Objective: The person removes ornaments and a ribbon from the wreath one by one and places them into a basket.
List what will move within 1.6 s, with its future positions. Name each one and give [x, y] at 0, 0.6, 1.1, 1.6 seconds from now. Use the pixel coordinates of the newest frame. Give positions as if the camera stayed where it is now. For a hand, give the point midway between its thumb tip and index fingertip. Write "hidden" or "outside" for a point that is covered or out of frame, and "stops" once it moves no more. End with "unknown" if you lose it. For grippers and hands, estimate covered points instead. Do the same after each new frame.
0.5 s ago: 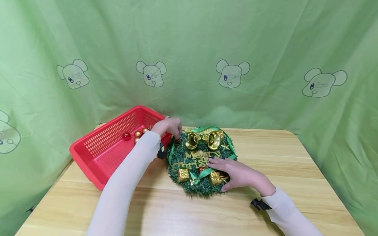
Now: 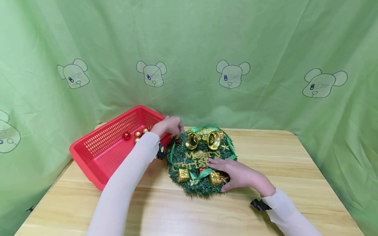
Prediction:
left hand: [189, 134] [193, 131] [198, 122] unknown

